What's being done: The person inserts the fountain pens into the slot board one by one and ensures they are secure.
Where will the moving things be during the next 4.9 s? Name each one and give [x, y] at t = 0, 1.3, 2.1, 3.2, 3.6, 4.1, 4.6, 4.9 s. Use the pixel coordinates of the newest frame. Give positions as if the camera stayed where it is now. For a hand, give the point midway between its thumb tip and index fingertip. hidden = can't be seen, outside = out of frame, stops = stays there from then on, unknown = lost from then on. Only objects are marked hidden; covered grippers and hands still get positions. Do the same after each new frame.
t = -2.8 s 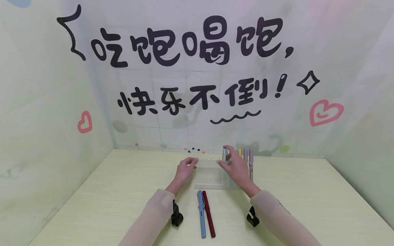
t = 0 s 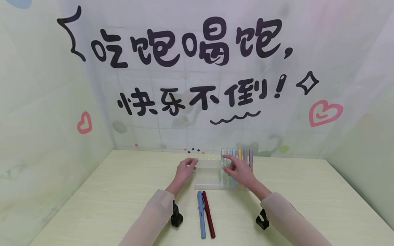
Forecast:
dark red fountain pen: [209, 215] [209, 215] [209, 215] [213, 214] [211, 215] [218, 215] stops
right hand: [217, 162] [206, 182] [201, 194] [201, 199] [203, 199] [206, 197] stops

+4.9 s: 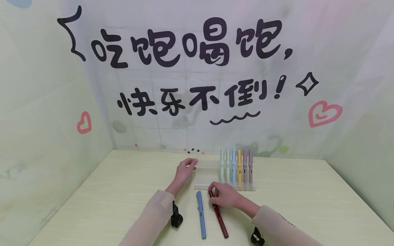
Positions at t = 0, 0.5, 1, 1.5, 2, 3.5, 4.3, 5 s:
dark red fountain pen: [219, 215] [215, 205] [215, 194] [217, 184] [217, 176] [219, 164] [218, 167] [217, 167]
right hand: [204, 196] [203, 185] [205, 174] [208, 165] [210, 158] [215, 150] [213, 153] [211, 154]

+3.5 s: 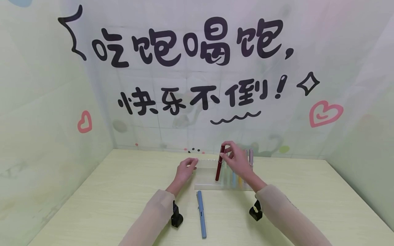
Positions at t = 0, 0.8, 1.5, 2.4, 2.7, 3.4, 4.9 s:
right hand: [215, 150] [213, 153] [211, 154] [212, 153] [212, 153] [210, 159] [202, 187]

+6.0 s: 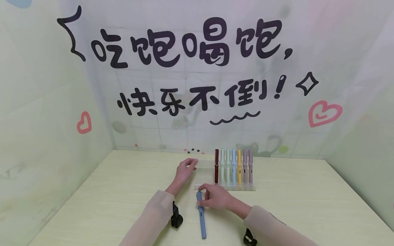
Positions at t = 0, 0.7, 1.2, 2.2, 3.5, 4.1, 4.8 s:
blue fountain pen: [201, 215] [209, 215] [212, 212] [209, 202] [214, 176] [215, 167] [214, 164]
right hand: [192, 197] [193, 199] [196, 195] [197, 181] [206, 158] [209, 151] [209, 151]

